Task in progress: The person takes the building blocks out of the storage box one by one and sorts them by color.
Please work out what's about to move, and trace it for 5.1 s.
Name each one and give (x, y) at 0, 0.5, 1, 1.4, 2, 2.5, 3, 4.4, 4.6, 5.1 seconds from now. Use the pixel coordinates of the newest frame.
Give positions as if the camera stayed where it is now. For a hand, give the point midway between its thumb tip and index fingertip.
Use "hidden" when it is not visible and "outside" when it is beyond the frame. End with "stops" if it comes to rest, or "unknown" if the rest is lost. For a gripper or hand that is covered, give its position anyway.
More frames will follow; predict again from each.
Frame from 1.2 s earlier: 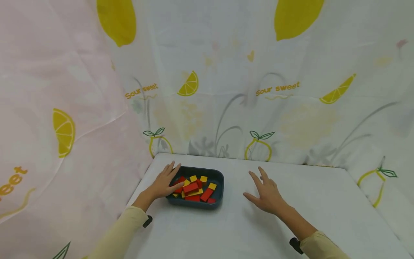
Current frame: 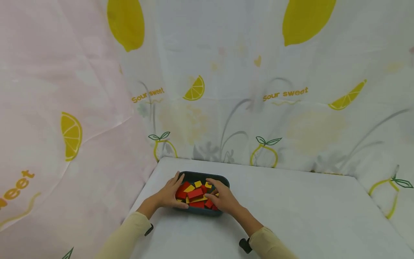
red rectangular block: (195, 194) (195, 194) (195, 194) (193, 194) (193, 195) (193, 196) (193, 197) (205, 183) (210, 181) (230, 176)
right hand: (202, 188) (192, 188) (190, 189) (189, 195) (188, 198) (188, 198) (187, 199) (199, 187) (204, 184) (225, 178)

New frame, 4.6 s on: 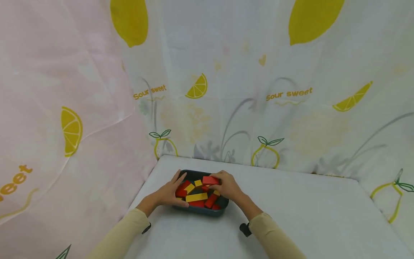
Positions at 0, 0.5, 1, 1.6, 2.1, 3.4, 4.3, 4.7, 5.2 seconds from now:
red rectangular block: (211, 181) (231, 176) (244, 179) (239, 185) (236, 186) stops
right hand: (205, 184) (226, 178) (240, 182) (235, 188) stops

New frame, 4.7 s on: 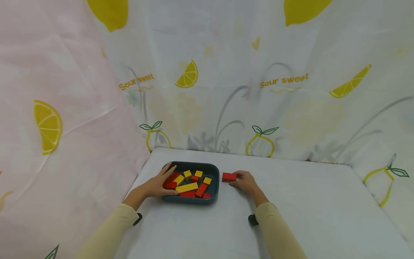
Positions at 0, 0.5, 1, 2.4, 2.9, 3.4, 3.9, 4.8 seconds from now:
right hand: (228, 180) (228, 180) (228, 180) (227, 180) (227, 180) (227, 179) (227, 179) (209, 173)

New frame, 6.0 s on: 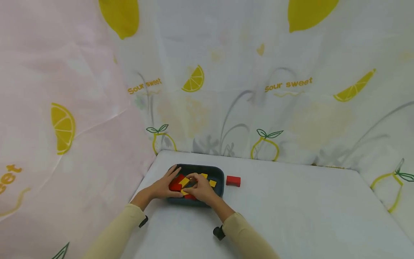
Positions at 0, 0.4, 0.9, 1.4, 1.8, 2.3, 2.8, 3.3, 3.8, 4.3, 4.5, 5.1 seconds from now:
red rectangular block: (175, 187) (175, 187) (175, 187) (175, 187) (175, 187) (175, 187) (175, 187) (175, 187) (176, 187) (177, 184) (179, 182) (183, 181)
right hand: (181, 185) (179, 184) (178, 187) (177, 187) (177, 188) (176, 189) (175, 187) (173, 188) (173, 189) (174, 186) (175, 184) (180, 183)

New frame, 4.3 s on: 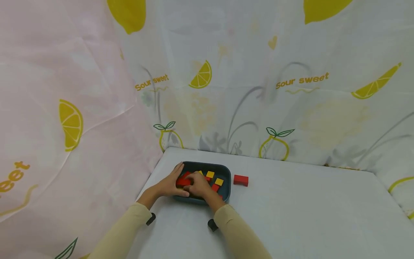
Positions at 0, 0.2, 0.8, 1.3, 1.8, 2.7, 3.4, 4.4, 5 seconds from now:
red rectangular block: (184, 182) (185, 180) (189, 180) (198, 176) (218, 171) (247, 171) (259, 176) (259, 185) (257, 184)
right hand: (180, 184) (182, 182) (186, 182) (195, 178) (214, 174) (245, 174) (256, 180) (257, 187) (255, 187)

